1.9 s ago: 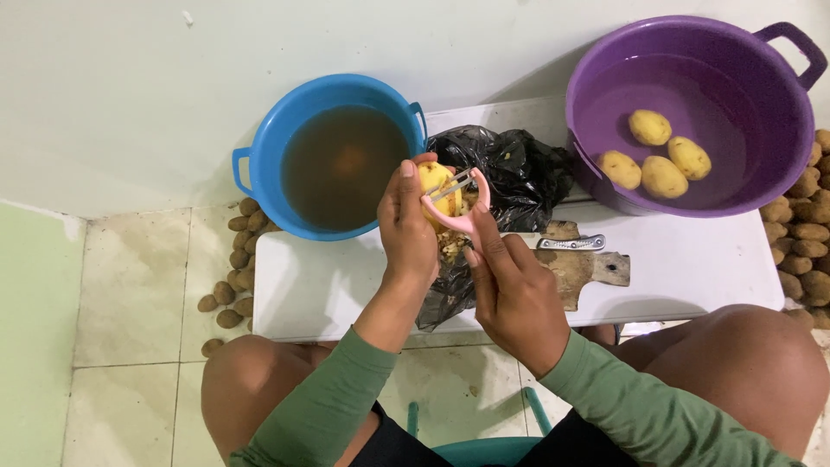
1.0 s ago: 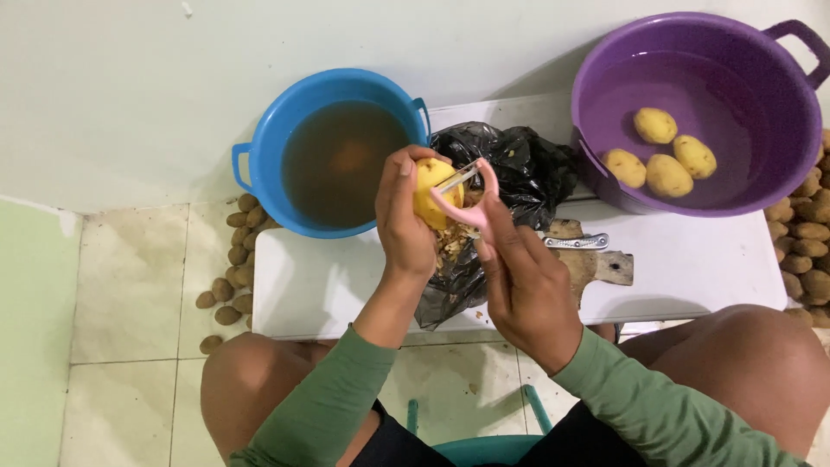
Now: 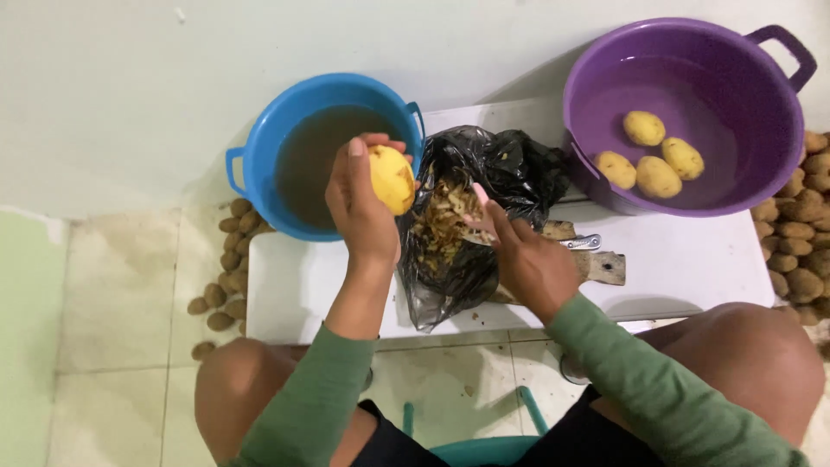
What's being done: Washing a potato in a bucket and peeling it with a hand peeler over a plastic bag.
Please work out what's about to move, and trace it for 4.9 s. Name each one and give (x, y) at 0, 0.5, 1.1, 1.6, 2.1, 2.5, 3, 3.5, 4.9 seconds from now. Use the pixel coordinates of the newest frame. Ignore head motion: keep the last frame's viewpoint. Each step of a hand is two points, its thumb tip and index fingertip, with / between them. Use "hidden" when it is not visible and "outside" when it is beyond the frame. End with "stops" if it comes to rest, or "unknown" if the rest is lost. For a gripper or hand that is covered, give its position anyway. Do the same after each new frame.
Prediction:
yellow partly peeled potato: (389, 179) (408, 183) (427, 188) (421, 188) (420, 188) (429, 190) (419, 186) (426, 188) (390, 173)
pink hand peeler: (485, 205) (491, 187) (457, 207) (454, 216) (454, 219) (458, 212) (453, 222) (456, 215) (445, 233)
left hand: (351, 143)/(387, 139) (377, 146)/(413, 142) (395, 160)/(431, 154) (386, 163)/(427, 155) (382, 163)/(427, 156) (391, 159)/(434, 166) (378, 158)/(427, 155) (390, 159)/(436, 158) (336, 140)/(383, 129)
right hand: (497, 247)/(492, 206) (504, 212)/(508, 177) (479, 239)/(472, 197) (475, 252)/(466, 209) (471, 261)/(463, 212) (472, 256)/(474, 206) (470, 264)/(464, 215) (473, 256)/(465, 209) (464, 273)/(456, 229)

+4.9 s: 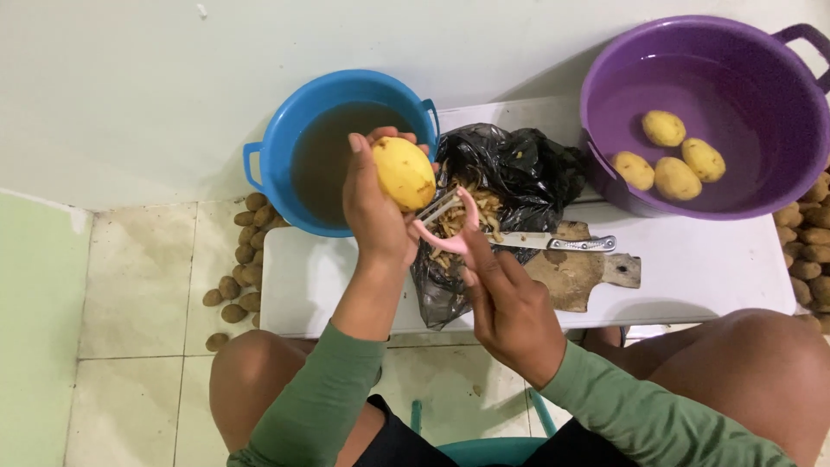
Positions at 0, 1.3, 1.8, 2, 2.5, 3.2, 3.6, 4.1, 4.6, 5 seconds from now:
yellow partly peeled potato: (402, 174) (418, 183) (417, 184) (417, 184) (407, 188) (427, 173) (425, 179) (415, 181) stops
pink hand peeler: (455, 235) (459, 227) (457, 231) (456, 232) (454, 238) (476, 218) (461, 218) (457, 228) stops
left hand: (349, 140)/(395, 130) (373, 152)/(413, 150) (378, 142)/(418, 147) (376, 140)/(417, 145) (352, 157)/(395, 150) (408, 145)/(436, 138) (407, 147)/(436, 154) (391, 156)/(421, 154) (394, 154)/(423, 153) (397, 157)/(426, 163)
right hand: (474, 275)/(467, 231) (474, 269)/(469, 221) (473, 273)/(466, 227) (472, 274)/(465, 228) (470, 280)/(466, 232) (491, 256)/(486, 209) (478, 257)/(472, 212) (475, 266)/(465, 218) stops

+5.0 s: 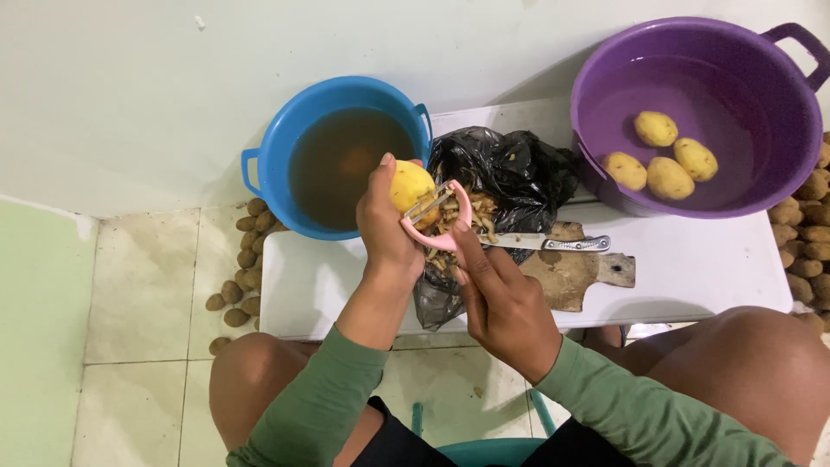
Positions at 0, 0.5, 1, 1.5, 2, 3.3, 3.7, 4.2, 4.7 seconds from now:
yellow partly peeled potato: (410, 189) (400, 186) (383, 176) (416, 183) (408, 182) (429, 178) (451, 202) (434, 179) (446, 195)
pink hand peeler: (446, 232) (446, 238) (465, 223) (458, 218) (456, 223) (495, 210) (476, 230) (477, 199) (466, 204)
left hand: (388, 161)/(418, 166) (373, 158)/(403, 155) (347, 142)/(385, 142) (385, 163)/(415, 152) (380, 166)/(408, 151) (399, 155)/(415, 134) (420, 180)/(459, 172) (411, 165)/(445, 145) (418, 169)/(458, 171)
right hand: (466, 271)/(457, 225) (464, 275)/(456, 226) (484, 257)/(478, 213) (475, 254)/(468, 208) (479, 259)/(469, 213) (513, 246)/(517, 196) (488, 268)/(493, 211) (495, 226)/(495, 182) (485, 237)/(486, 190)

